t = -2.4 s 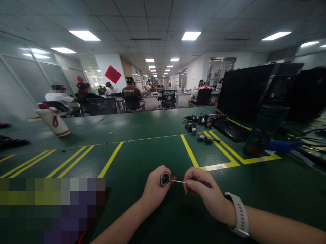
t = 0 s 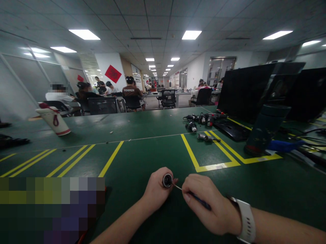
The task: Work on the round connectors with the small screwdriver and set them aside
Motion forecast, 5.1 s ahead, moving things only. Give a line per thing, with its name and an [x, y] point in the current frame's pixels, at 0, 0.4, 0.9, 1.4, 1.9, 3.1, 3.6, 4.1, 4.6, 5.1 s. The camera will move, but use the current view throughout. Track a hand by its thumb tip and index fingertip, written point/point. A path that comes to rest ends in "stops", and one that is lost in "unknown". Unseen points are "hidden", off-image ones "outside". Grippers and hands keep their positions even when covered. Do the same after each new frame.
small blue-handled screwdriver: [192, 195] [193, 191] [190, 181] [190, 180] [193, 189] [189, 182] [190, 184] [188, 177] [186, 178] [194, 173]
left hand: [175, 180]/[171, 183] [177, 187]/[175, 188] [178, 185]/[174, 188] [178, 185]/[174, 188] [176, 185]/[173, 187] [175, 182]/[172, 186] [175, 181]/[173, 186] [175, 180]/[170, 182] [180, 180]/[174, 181] [178, 179]/[172, 180]
right hand: [187, 194]/[187, 204] [185, 188]/[186, 198] [188, 179]/[189, 187] [188, 178]/[189, 185] [187, 188]/[190, 198] [188, 179]/[188, 186] [188, 184]/[191, 193] [187, 174]/[188, 180] [189, 177]/[189, 182] [194, 170]/[196, 178]

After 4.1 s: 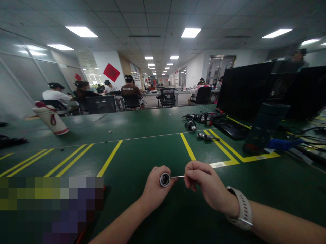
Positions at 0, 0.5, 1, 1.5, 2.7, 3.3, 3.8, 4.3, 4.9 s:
small blue-handled screwdriver: [187, 176] [185, 177] [193, 172] [180, 176] [220, 141] [208, 129] [208, 127] [172, 166] [182, 169]
round metal and black connector: [165, 180] [164, 178] [164, 179] [175, 184] [214, 153] stops
round metal and black connector: [201, 136] [201, 136] [201, 136] [201, 136] [201, 136] [201, 135] [206, 131] [161, 174] [154, 171]
left hand: [174, 179]/[170, 181] [179, 179]/[173, 180] [177, 178]/[171, 180] [179, 194]/[178, 168] [176, 181]/[176, 161] [176, 181]/[176, 162] [176, 181]/[176, 163] [164, 176]/[163, 157] [162, 167]/[161, 171]
right hand: [187, 173]/[188, 179] [188, 176]/[188, 182] [194, 169]/[195, 177] [178, 194]/[172, 183] [215, 142]/[214, 139] [204, 137]/[204, 134] [201, 134]/[200, 131] [165, 183]/[164, 179] [177, 166]/[174, 171]

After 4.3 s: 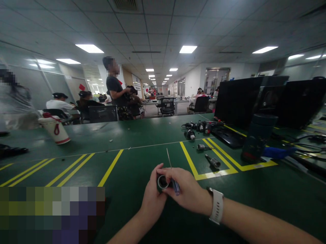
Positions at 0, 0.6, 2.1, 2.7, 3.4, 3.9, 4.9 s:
small blue-handled screwdriver: [173, 175] [182, 177] [181, 181] [182, 184] [182, 187] stops
round metal and black connector: [163, 182] [156, 180] [160, 184] stops
left hand: [165, 185]/[164, 166] [163, 176]/[162, 180] [163, 179]/[164, 187] stops
right hand: [166, 192]/[165, 188] [177, 174]/[175, 179] [178, 182]/[178, 183] [177, 187]/[177, 189] [177, 189]/[178, 192] stops

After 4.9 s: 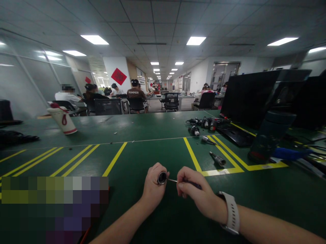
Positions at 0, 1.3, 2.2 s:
right hand: [180, 186]/[181, 189] [180, 187]/[181, 189] [182, 179]/[181, 181]

